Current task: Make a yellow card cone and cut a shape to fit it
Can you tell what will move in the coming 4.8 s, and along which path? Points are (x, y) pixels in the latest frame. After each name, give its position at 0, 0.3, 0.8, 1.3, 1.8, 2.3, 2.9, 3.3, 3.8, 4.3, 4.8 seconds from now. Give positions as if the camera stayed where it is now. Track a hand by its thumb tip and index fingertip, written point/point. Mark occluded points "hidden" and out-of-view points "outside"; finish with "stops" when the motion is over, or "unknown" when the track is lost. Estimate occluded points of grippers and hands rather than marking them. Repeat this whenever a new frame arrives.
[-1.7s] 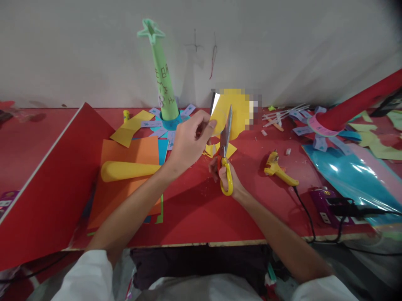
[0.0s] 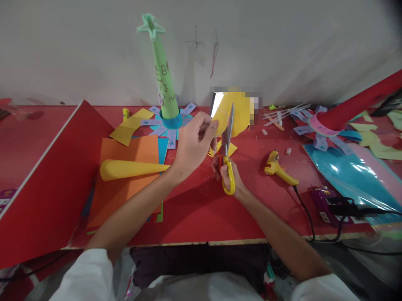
scissors with yellow and red handles: (226, 156) (226, 155) (227, 155) (227, 154) (229, 155) (228, 154) (226, 154) (228, 155) (228, 154) (227, 155) (234, 152)
yellow card flower cutout: (233, 114) (233, 114) (235, 113) (237, 117) (237, 118) (234, 121) (230, 125) (231, 125) (232, 129) (224, 133) (208, 149)
small yellow semicircle offcut: hidden hidden hidden hidden hidden hidden hidden hidden hidden (204, 122) (189, 145)
left hand: (222, 121)/(212, 132) (220, 118)/(212, 131) (222, 119)/(211, 133) (218, 121)/(213, 134) (217, 117)/(212, 129) (216, 119)/(213, 130) (213, 122)/(213, 131) (214, 121)/(212, 131) (215, 123)/(214, 130) (214, 121)/(212, 129) (188, 137)/(191, 133)

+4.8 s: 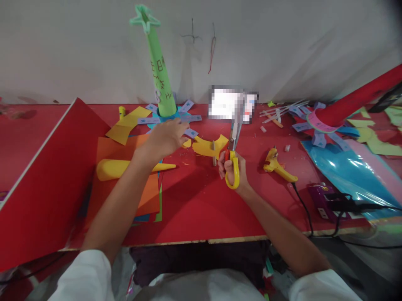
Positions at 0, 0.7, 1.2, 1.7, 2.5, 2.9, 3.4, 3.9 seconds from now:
scissors with yellow and red handles: (233, 150) (233, 151) (221, 156) (201, 156) (205, 167) (213, 171) stops
yellow card flower cutout: (206, 147) (206, 146) (179, 80) (188, 92) (218, 114) (242, 134) (237, 139) (230, 133)
left hand: (186, 135)/(189, 132) (206, 152)/(209, 140) (170, 91)/(155, 106) (197, 100)/(171, 115) (209, 113)/(212, 110) (230, 146)/(240, 139) (219, 132)/(221, 136) (205, 125)/(200, 134)
right hand: (225, 161)/(221, 162) (227, 161)/(221, 158) (207, 162)/(218, 163) (205, 167)/(207, 156) (213, 159)/(208, 155) (234, 148)/(229, 150) (241, 142)/(234, 147) (256, 135)/(251, 145)

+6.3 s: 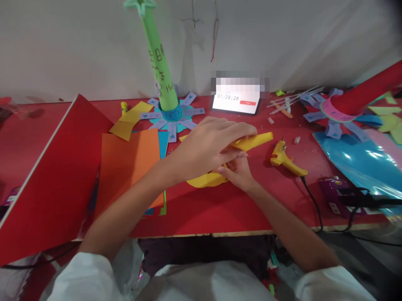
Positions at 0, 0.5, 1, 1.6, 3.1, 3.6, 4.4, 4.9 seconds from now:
scissors with yellow and red handles: (215, 165) (215, 165) (215, 165) (215, 165) (200, 162) (196, 150) (150, 150) (150, 150)
yellow card flower cutout: (206, 178) (206, 164) (215, 174) (201, 100) (145, 59) (45, 14) (61, 37) (112, 33)
yellow card cone: (246, 144) (241, 146) (237, 162) hidden (189, 174) (189, 174) (189, 175) (202, 142)
left hand: (236, 149)/(249, 141) (192, 152)/(182, 150) (203, 165)/(195, 159) (184, 109)/(180, 111) (123, 54)/(122, 63) (37, 13)/(37, 22) (37, 18)/(42, 26) (90, 31)/(93, 39)
right hand: (213, 168)/(213, 156) (248, 133)/(237, 134) (238, 141)/(227, 143) unknown

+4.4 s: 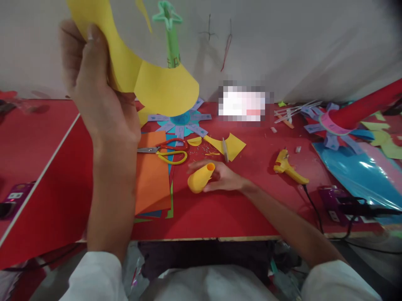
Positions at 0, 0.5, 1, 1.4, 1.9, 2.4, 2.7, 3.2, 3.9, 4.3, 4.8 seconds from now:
yellow card flower cutout: (137, 54) (182, 57) (196, 64) (205, 74) (185, 55) (175, 55) (188, 65) (216, 88) (224, 161) (221, 166) (220, 168)
yellow card cone: (200, 178) (211, 146) (199, 159) (181, 196) (214, 144) (222, 142) (216, 147) (216, 159) (224, 146) (217, 146) (219, 149)
left hand: (89, 28)/(98, 37) (137, 43)/(145, 53) (150, 54)/(158, 61) (163, 61)/(169, 69) (134, 44)/(142, 52) (129, 47)/(130, 56) (146, 53)/(151, 64) (187, 73)/(189, 85) (198, 141)/(195, 127) (224, 162)/(219, 145) (219, 170)/(218, 151)
right hand: (202, 193)/(191, 169) (205, 162)/(207, 148) (209, 166)/(209, 149) (196, 191)/(190, 163) (210, 162)/(209, 150) (213, 159)/(217, 149) (211, 161)/(214, 147) (211, 163)/(213, 144) (264, 138)/(248, 138) (235, 149)/(228, 149) (232, 151)/(225, 153)

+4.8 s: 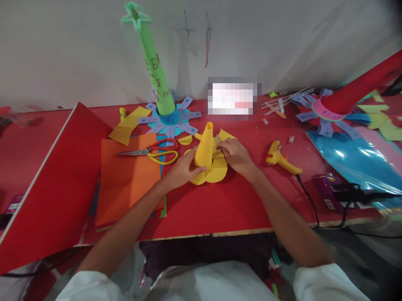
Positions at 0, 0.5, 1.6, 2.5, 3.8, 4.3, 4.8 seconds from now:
left hand: (207, 167)/(206, 148) (206, 167)/(202, 147) (205, 175)/(200, 150) (205, 167)/(201, 150) (210, 183)/(223, 177) (211, 183)/(225, 176) (189, 161)/(191, 161)
right hand: (222, 147)/(216, 150) (228, 144)/(222, 141) (208, 174)/(204, 152) (219, 150)/(221, 161) (216, 169)/(226, 179) (213, 173)/(224, 182) (233, 145)/(229, 158)

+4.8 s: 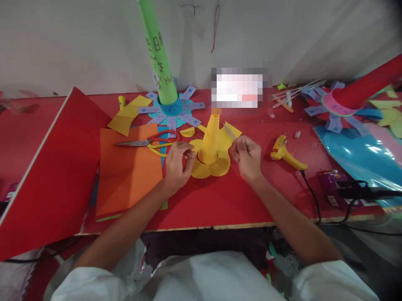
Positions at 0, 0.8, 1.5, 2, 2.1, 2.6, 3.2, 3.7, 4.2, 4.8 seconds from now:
yellow card flower cutout: (209, 162) (209, 162) (210, 164) (210, 161) (211, 159) (212, 158) (209, 152) (207, 150) (224, 139) (213, 150)
yellow card cone: (210, 140) (210, 140) (215, 139) (226, 138) (221, 137) (222, 136) (232, 136) (242, 135) (237, 132) (252, 135)
left hand: (192, 153)/(194, 152) (192, 149)/(190, 159) (197, 153)/(203, 148) (192, 149)/(194, 138) (193, 150)/(196, 139) (197, 148)/(194, 134) (199, 148)/(196, 146) (186, 141)/(195, 137) (192, 148)/(197, 140) (191, 146)/(195, 131)
right hand: (239, 137)/(234, 151) (241, 148)/(246, 151) (211, 161)/(210, 139) (210, 159)/(213, 141) (210, 158)/(214, 139) (212, 157)/(215, 139) (215, 154)/(218, 139) (219, 150)/(220, 128) (233, 141)/(222, 134) (223, 155)/(223, 132)

